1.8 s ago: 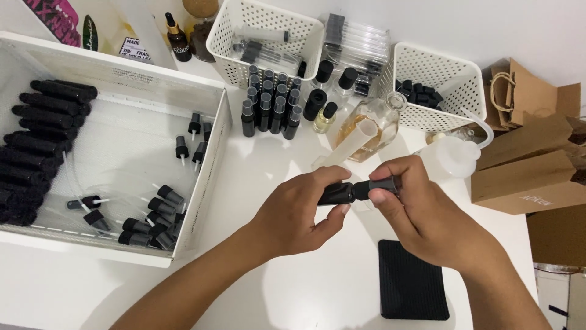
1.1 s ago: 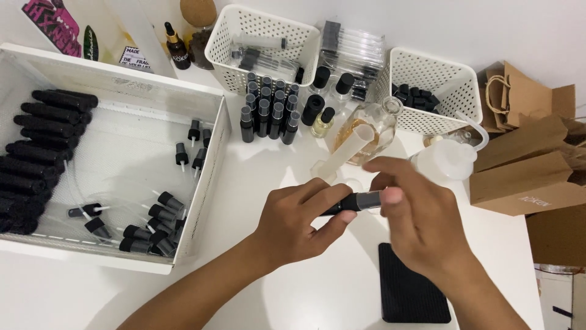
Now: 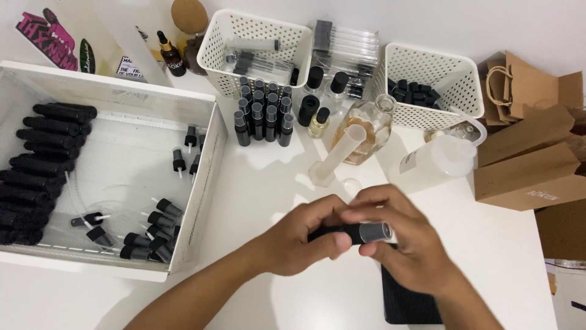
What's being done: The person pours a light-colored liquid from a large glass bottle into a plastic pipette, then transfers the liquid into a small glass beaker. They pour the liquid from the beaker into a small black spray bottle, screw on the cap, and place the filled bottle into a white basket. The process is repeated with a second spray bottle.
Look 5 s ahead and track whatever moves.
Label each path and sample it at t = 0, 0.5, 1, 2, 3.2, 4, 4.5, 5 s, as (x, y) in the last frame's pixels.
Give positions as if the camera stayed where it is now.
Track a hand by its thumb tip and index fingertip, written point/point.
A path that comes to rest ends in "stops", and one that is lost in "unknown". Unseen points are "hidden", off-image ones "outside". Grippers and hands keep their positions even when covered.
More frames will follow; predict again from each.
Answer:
small black spray bottle: (353, 234) (359, 219) (363, 236) (254, 139) (256, 135) stops
small glass beaker: hidden hidden hidden (363, 197) (408, 261) stops
plastic graduated cylinder: (337, 155) (337, 155) (337, 155) (337, 155) (337, 155) (335, 156) (324, 167) (324, 171)
left hand: (347, 239)/(350, 233) (353, 231)/(359, 208) (337, 219)/(352, 210) (263, 146)/(254, 134) (260, 151)/(252, 149) (329, 183)/(320, 157) (312, 191)/(312, 175) (309, 192)/(311, 168)
right hand: (365, 249)/(345, 214) (371, 223)/(355, 207) (364, 231)/(351, 217) (360, 215)/(362, 208) (413, 274)/(418, 235) (390, 173)/(416, 140) (346, 148)/(388, 104) (340, 150)/(388, 113)

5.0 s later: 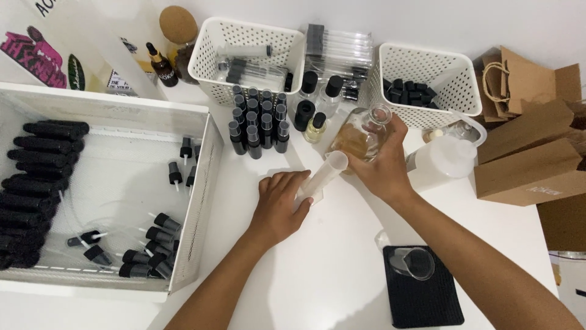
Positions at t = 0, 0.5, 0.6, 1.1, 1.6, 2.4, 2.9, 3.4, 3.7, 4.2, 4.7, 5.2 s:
large glass bottle of amber liquid: (361, 138) (385, 165) (394, 174) (393, 184) (396, 177) stops
right hand: (337, 155)/(383, 116) (369, 179)/(426, 126) (376, 194)/(424, 135) (380, 221)/(381, 160) (394, 212)/(376, 161) (396, 210)/(370, 162) (398, 213)/(368, 162) (399, 214)/(365, 159) stops

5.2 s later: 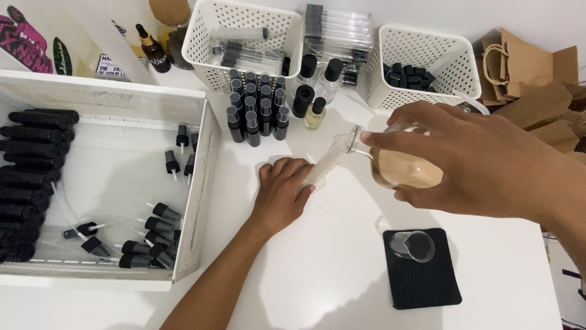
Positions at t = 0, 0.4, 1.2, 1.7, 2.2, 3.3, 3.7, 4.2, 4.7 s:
large glass bottle of amber liquid: (403, 159) (404, 159) (404, 159) (404, 159) (404, 160) (367, 140) (366, 122) (364, 112) (364, 112)
right hand: (408, 198)/(368, 141) (407, 198)/(367, 142) (408, 199)/(367, 140) (407, 198)/(367, 143) (410, 199)/(369, 140) (346, 170)/(377, 111) (345, 147)/(377, 97) (371, 152)/(440, 94) (441, 166)/(488, 132)

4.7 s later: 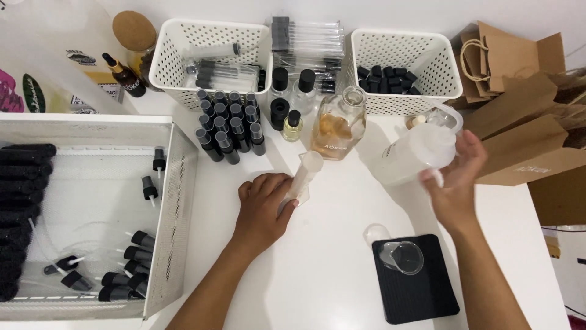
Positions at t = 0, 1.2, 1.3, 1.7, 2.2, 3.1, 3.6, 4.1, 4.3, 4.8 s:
plastic squeeze wash bottle: (415, 154) (422, 198) (422, 198) (424, 198) (432, 197) (444, 196) (444, 196) (448, 198) (453, 198) (452, 196)
right hand: (423, 171)/(468, 134) (412, 239)/(437, 162) (413, 237)/(436, 160) (414, 233)/(437, 161) (423, 234)/(446, 157) (433, 230)/(458, 155) (433, 229)/(460, 157) (435, 230)/(463, 155) (442, 234)/(470, 154) (440, 231)/(471, 150)

